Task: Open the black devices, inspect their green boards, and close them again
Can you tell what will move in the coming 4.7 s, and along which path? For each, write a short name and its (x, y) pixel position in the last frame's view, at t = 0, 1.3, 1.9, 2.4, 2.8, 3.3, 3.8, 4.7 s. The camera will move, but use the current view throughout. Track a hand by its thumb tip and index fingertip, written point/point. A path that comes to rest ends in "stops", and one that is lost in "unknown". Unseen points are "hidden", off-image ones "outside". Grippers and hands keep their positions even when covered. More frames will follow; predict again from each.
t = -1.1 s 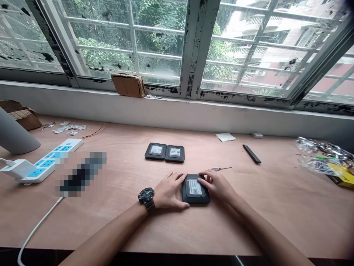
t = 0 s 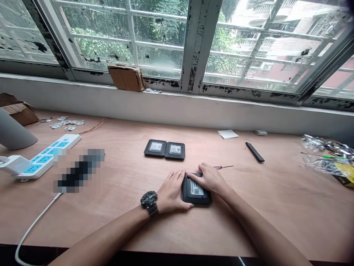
black square device: (196, 191) (173, 187) (176, 187) (175, 186) (191, 186) (195, 188) (192, 189) (192, 189)
black device cover with label: (196, 188) (204, 188) (206, 188) (206, 188) (225, 180) (220, 179) (193, 186) (192, 186)
left hand: (193, 209)/(190, 170) (169, 206)/(164, 179) (170, 206)/(166, 176) (164, 207)/(163, 175) (180, 206)/(186, 169) (172, 176)/(174, 167) stops
right hand: (189, 175)/(200, 176) (218, 188)/(213, 191) (223, 188)/(215, 188) (215, 207)/(210, 174) (240, 179)/(232, 160) (224, 171)/(210, 156) (184, 202)/(181, 173) (183, 204)/(181, 174)

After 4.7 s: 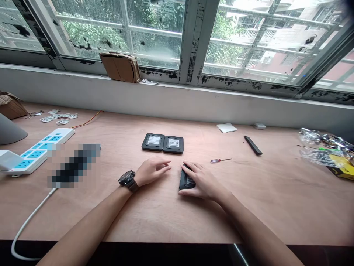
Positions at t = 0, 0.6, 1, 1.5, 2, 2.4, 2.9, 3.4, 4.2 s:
black square device: (190, 182) (191, 181) (191, 182) (190, 181) (193, 183) (194, 183) (194, 182) (192, 180) (198, 186)
black device cover with label: (191, 179) (192, 179) (192, 179) (191, 179) (194, 181) (195, 181) (196, 180) (192, 177) (198, 182)
small red-handled screwdriver: (219, 160) (219, 160) (219, 160) (219, 160) (219, 160) (219, 160) (219, 160) (221, 159) (208, 163)
left hand: (170, 168)/(172, 162) (170, 168)/(172, 163) (170, 168)/(172, 163) (170, 168)/(172, 162) (171, 169)/(174, 164) (183, 197)/(193, 191) (182, 193)/(193, 192) (172, 175)/(182, 172) (184, 193)/(188, 171)
right hand: (181, 196)/(180, 167) (181, 193)/(181, 168) (181, 194)/(181, 168) (181, 192)/(182, 166) (196, 188)/(194, 161) (198, 204)/(200, 171) (198, 201)/(198, 171) (217, 166)/(209, 158) (214, 157)/(212, 156)

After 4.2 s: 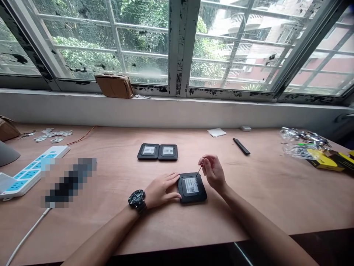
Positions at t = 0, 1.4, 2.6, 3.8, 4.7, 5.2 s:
black square device: (192, 189) (190, 190) (187, 188) (124, 150) (143, 154) (148, 154)
black square device: (168, 152) (168, 152) (168, 152) (168, 152) (181, 154) (186, 153)
black square device: (148, 151) (148, 151) (148, 151) (148, 151) (163, 154) (168, 154)
black device cover with label: (191, 185) (190, 186) (186, 185) (124, 149) (143, 151) (148, 151)
black device cover with label: (168, 151) (168, 151) (168, 151) (168, 151) (181, 152) (186, 152)
small red-handled screwdriver: (201, 167) (184, 172) hidden hidden hidden hidden
left hand: (180, 198)/(182, 176) (165, 175)/(167, 172) (174, 208)/(186, 197) (133, 155)/(130, 148) (155, 158)/(150, 152) (159, 157)/(154, 151)
right hand: (204, 161)/(203, 160) (187, 164)/(186, 166) (200, 164)/(201, 165) (200, 168)/(198, 169) stops

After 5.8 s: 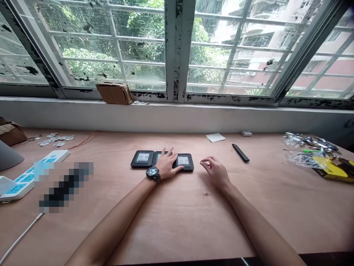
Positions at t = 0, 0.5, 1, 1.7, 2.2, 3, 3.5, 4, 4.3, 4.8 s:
black square device: (184, 162) (176, 187) (180, 205) (184, 200) (184, 199) (187, 201) (187, 202) (188, 202) (187, 201) (183, 195)
black device cover with label: (184, 160) (176, 184) (180, 202) (184, 197) (183, 196) (187, 198) (187, 198) (187, 198) (187, 198) (182, 192)
small red-handled screwdriver: hidden (198, 168) (198, 167) (197, 178) (192, 179) (185, 180) (178, 181) (177, 181) (190, 178) (208, 173)
left hand: (184, 167)/(181, 156) (173, 197)/(170, 177) (167, 190)/(167, 173) (183, 210)/(179, 181) (184, 209)/(179, 182) (181, 226)/(179, 182) (180, 226)/(179, 181) (179, 226)/(178, 181) (179, 225)/(177, 182) (177, 218)/(174, 180)
right hand: (202, 163)/(202, 164) (196, 168)/(195, 169) (197, 169)/(196, 167) (201, 172)/(197, 168) (196, 176)/(192, 171) (190, 170)/(188, 173) (179, 175)/(177, 176) (178, 177)/(175, 176) (197, 170)/(194, 167) (191, 183)/(190, 177)

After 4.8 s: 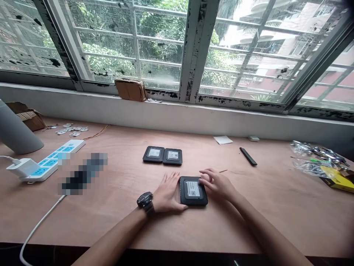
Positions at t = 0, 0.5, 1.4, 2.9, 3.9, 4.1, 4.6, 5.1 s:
black device cover with label: (193, 188) (193, 189) (196, 188) (204, 188) (224, 181) (197, 186) (190, 189) (189, 189)
left hand: (188, 212)/(184, 176) (191, 211)/(185, 176) (188, 213)/(180, 176) (164, 212)/(163, 182) (174, 187)/(177, 171) (165, 173)/(168, 170) stops
right hand: (201, 180)/(200, 175) (192, 187)/(199, 179) (199, 182)/(200, 182) (216, 207)/(212, 174) (229, 174)/(214, 159) (194, 201)/(185, 171) (186, 210)/(176, 179) (187, 212)/(178, 177)

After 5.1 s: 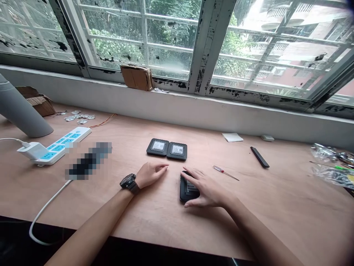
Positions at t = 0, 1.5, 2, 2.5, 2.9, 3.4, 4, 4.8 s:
black square device: (191, 190) (193, 188) (193, 187) (194, 190) (196, 193) stops
small red-handled screwdriver: (224, 172) (224, 172) (224, 172) (221, 171) (218, 171) (213, 170) (210, 174) (193, 173)
left hand: (167, 168)/(170, 166) (186, 205)/(195, 194) (184, 201)/(195, 194) (175, 182)/(186, 178) (189, 197)/(189, 175) (190, 198)/(191, 176) (188, 195)/(190, 174) (171, 171)/(173, 167)
right hand: (188, 210)/(181, 173) (199, 209)/(197, 174) (198, 208)/(196, 175) (216, 169)/(213, 165) (218, 168)/(217, 167) (218, 164)/(215, 161) (212, 169)/(214, 167) (196, 167)/(195, 168)

